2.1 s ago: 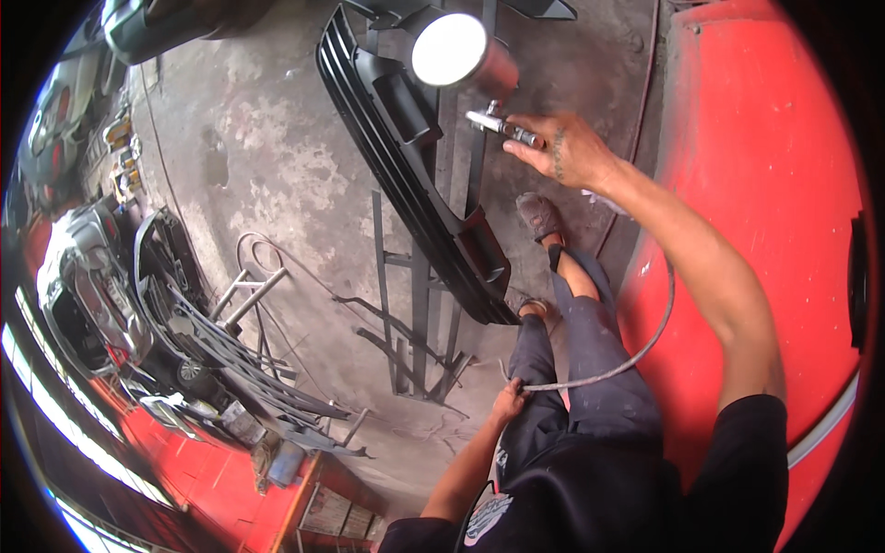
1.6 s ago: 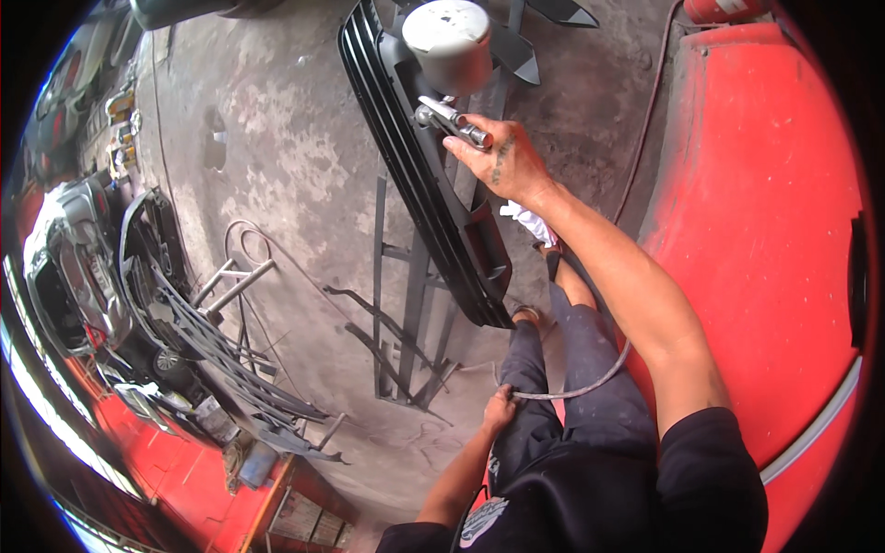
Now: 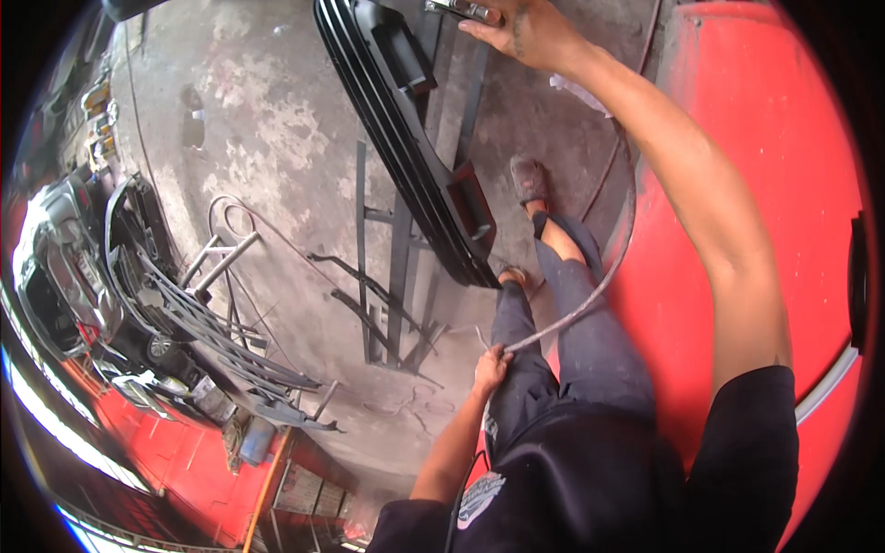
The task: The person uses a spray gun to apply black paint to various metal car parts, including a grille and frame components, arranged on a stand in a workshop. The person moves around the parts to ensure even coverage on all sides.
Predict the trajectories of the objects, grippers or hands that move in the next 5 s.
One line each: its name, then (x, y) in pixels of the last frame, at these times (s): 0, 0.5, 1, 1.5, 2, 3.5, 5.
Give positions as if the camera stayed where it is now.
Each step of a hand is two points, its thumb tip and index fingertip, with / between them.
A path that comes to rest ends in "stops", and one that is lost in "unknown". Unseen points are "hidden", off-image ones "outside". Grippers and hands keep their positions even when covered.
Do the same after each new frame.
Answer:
paint spray gun with white-lidded cup: (460, 8) (520, 94) (501, 167) (496, 216) (527, 250) (538, 195) (509, 277)
gray air hose: (592, 300) (604, 363) (577, 362) (567, 380) (574, 388) (569, 382) (568, 403)
left hand: (510, 355)/(505, 350) (501, 363)/(497, 352) (493, 354)/(491, 342) (488, 374)/(488, 362) (499, 377)/(499, 367) (509, 385)/(506, 377) (508, 394)/(507, 385)
right hand: (472, 32)/(483, 19) (532, 154)/(535, 128) (530, 218)/(529, 193) (528, 263)/(529, 240) (551, 290)/(553, 271) (558, 238)/(554, 214) (537, 307)/(537, 298)

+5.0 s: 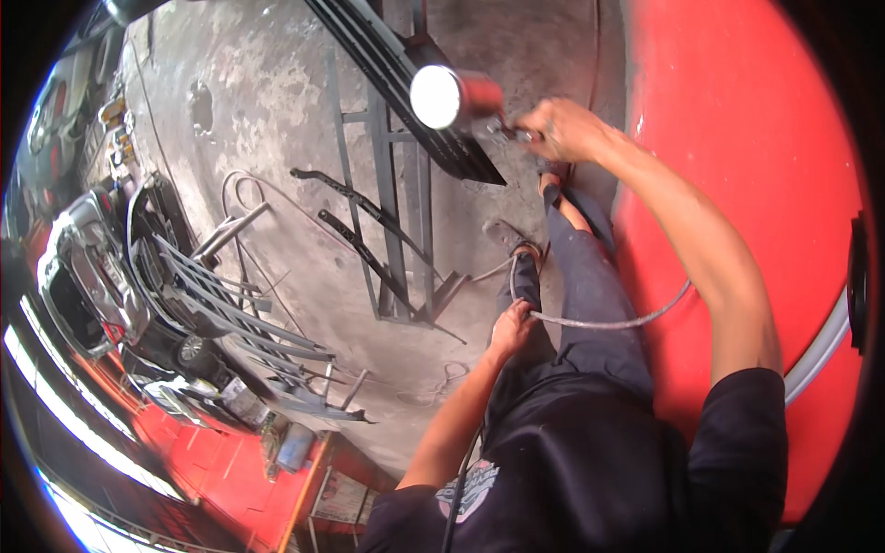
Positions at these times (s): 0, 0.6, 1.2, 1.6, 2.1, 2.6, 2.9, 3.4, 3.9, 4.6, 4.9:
paint spray gun with white-lidded cup: (478, 108) (415, 60) (445, 132) (397, 80) (445, 144) (512, 189) (483, 156) (470, 171) (363, 39) (381, 65) outside
gray air hose: (613, 325) (592, 328) (594, 351) (587, 336) (590, 351) (586, 363) (580, 359) (585, 358) (602, 279) (651, 270) (621, 184)
left hand: (534, 320)/(532, 310) (519, 337)/(516, 326) (516, 341)/(514, 328) (520, 340)/(518, 328) (520, 340)/(519, 328) (512, 340)/(510, 326) (510, 339)/(509, 325) (511, 330)/(508, 315) (513, 291)/(509, 278) (543, 277)/(537, 268) (530, 258)/(522, 250)
right hand: (526, 142)/(523, 133) (448, 106)/(445, 83) (484, 172)/(486, 158) (428, 124)/(428, 104) (485, 183)/(484, 166) (538, 228)/(542, 215) (513, 197)/(518, 183) (506, 214)/(506, 196) (404, 69)/(406, 55) (420, 85)/(420, 77) outside

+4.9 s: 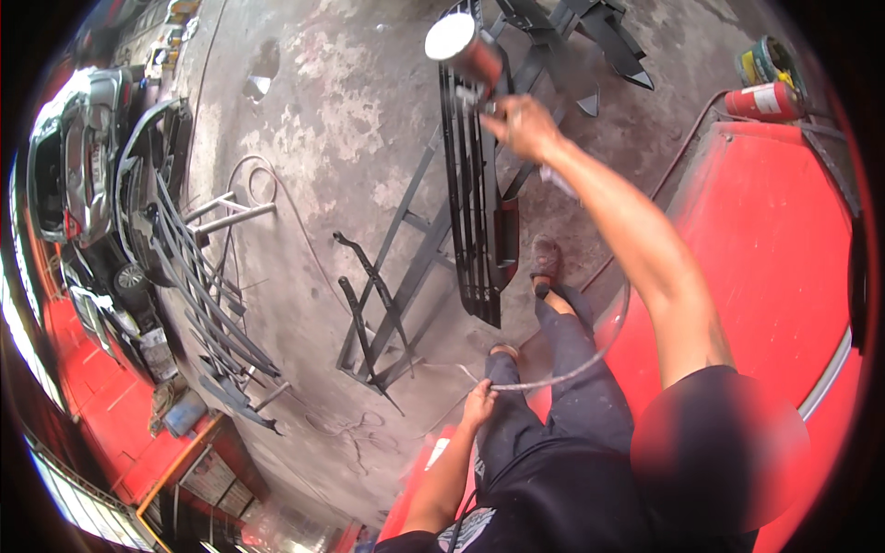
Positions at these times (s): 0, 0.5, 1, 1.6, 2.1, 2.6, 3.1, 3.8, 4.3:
paint spray gun with white-lidded cup: (473, 72) (491, 80) (512, 12) (519, 82) outside outside outside (462, 9) outside
gray air hose: (584, 368) (620, 361) (581, 341) (594, 396) (584, 282) (591, 260) (620, 290) (609, 308) (598, 290)
left hand: (496, 392)/(491, 382) (505, 385)/(501, 375) (498, 386)/(493, 376) (497, 394)/(494, 383) (496, 360)/(491, 351) (515, 355)/(511, 349) (514, 366)/(511, 358) (508, 377)/(507, 368) (507, 376)/(507, 366)
right hand: (484, 123)/(496, 115) (506, 130)/(511, 119) (495, 42)/(506, 48) (505, 117)/(512, 115) outside/(503, 3) outside (483, 30)/(493, 29) (455, 46)/(472, 46) (445, 30)/(462, 21)

